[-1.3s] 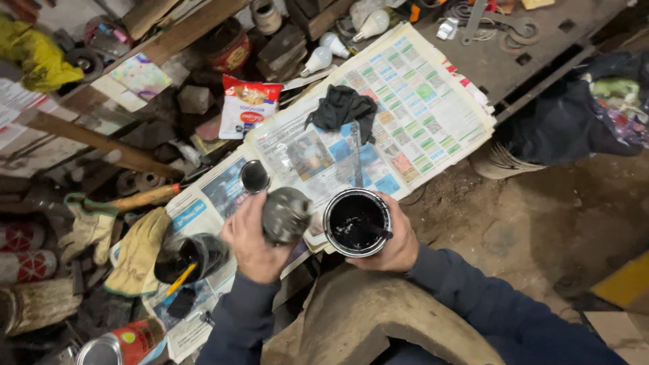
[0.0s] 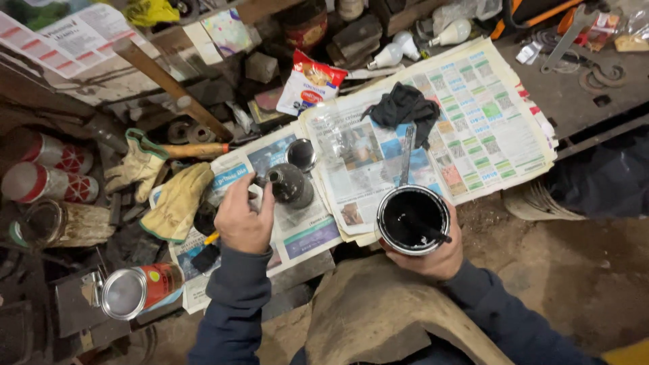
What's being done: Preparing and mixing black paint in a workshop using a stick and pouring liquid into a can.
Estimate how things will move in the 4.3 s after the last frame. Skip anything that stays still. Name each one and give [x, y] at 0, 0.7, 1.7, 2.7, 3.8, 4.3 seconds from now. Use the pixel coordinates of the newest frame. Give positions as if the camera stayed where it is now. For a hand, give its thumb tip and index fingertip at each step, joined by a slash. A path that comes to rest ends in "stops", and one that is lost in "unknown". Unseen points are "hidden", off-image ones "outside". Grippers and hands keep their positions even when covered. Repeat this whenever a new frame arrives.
open can of black paint: [414, 221] [406, 222] [463, 277] outside outside outside
black stirring stick: [431, 232] [425, 234] hidden [583, 364] hidden hidden
left hand: [269, 185]/[252, 173] [277, 184]/[262, 175] [463, 279]/[457, 270] outside outside outside
right hand: [388, 252]/[424, 194] [385, 255]/[419, 197] [432, 291]/[493, 254] outside outside outside

